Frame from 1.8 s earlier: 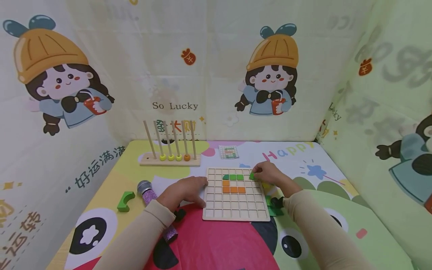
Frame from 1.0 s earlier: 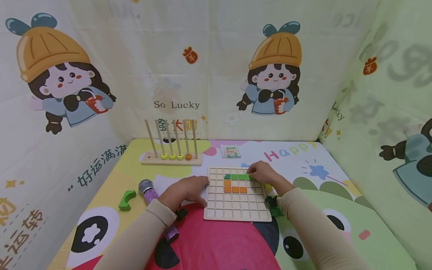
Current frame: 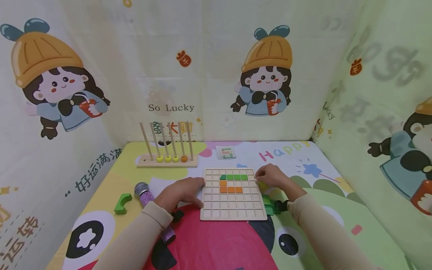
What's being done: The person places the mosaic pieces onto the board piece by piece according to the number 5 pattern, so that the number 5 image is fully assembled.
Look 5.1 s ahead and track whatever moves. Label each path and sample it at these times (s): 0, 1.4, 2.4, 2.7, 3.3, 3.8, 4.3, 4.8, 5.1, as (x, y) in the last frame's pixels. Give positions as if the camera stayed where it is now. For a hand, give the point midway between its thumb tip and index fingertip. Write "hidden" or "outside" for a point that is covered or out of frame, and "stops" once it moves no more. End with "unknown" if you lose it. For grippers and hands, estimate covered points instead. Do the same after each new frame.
yellow quarter-circle tile: (263, 186) (262, 185) (247, 188) stops
right hand: (257, 179) (265, 186) (248, 189) (246, 190) (246, 190) (259, 190) (268, 199) (267, 202) (267, 203)

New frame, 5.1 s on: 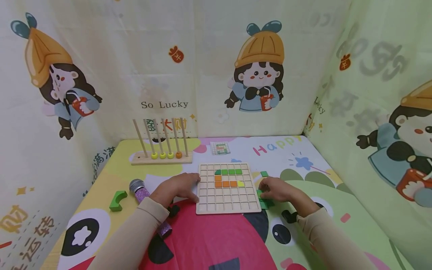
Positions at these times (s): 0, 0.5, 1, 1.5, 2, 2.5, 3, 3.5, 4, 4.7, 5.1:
teal green square tile: hidden hidden (268, 197) (265, 189) (251, 187) (243, 189) stops
right hand: (261, 196) (266, 196) (269, 200) (266, 191) (252, 188) (244, 189) (242, 191) (242, 192) (252, 185) (265, 175) (266, 177)

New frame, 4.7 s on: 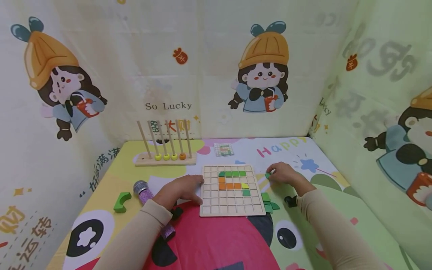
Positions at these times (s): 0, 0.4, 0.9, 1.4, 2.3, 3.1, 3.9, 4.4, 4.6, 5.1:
teal green square tile: (268, 175) (269, 177) (257, 186) (247, 197) stops
dark green quarter-circle tile: (275, 207) (275, 207) (275, 207) (275, 207) (275, 207) (275, 207) (274, 206) (270, 203) (263, 204) (252, 206)
right hand: (269, 177) (271, 180) (258, 188) (249, 199) (248, 201) (270, 202) (277, 211) (270, 205) (265, 203) (254, 207)

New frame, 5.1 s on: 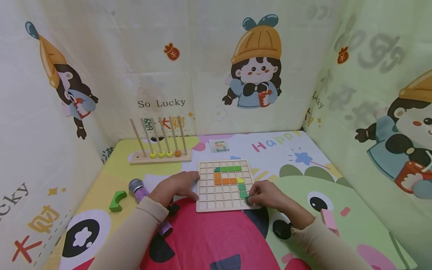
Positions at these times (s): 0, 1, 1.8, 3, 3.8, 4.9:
teal green square tile: (260, 190) (260, 190) (260, 190) (259, 189) (238, 199) (236, 203)
right hand: (250, 201) (245, 202) (264, 191) (261, 192) (240, 200) (239, 203)

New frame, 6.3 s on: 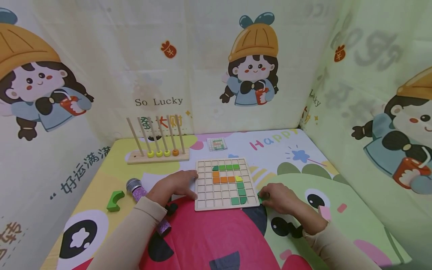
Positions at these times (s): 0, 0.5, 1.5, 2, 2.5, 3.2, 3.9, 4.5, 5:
teal green square tile: (261, 197) (262, 198) (229, 201) stops
dark green quarter-circle tile: hidden (260, 191) (260, 191) (260, 191) (260, 191) (260, 191) (260, 191) (258, 186) (236, 191)
right hand: (262, 204) (264, 203) (232, 202) (227, 202) (226, 204) (258, 194) (264, 195) (258, 190) (236, 192)

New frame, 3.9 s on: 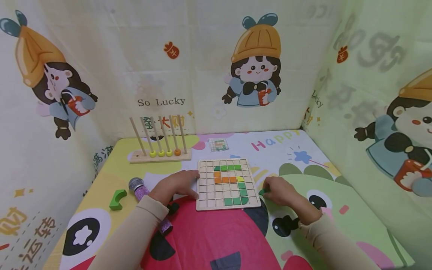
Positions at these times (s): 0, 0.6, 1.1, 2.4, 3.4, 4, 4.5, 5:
dark green quarter-circle tile: (262, 192) (260, 186) (237, 191) (218, 203) stops
light green square tile: (269, 192) (269, 192) (269, 192) (269, 192) hidden (272, 194) (268, 194) (247, 187)
right hand: (265, 196) (259, 190) (237, 192) (219, 204) (250, 199) (274, 198) (270, 197) (249, 189)

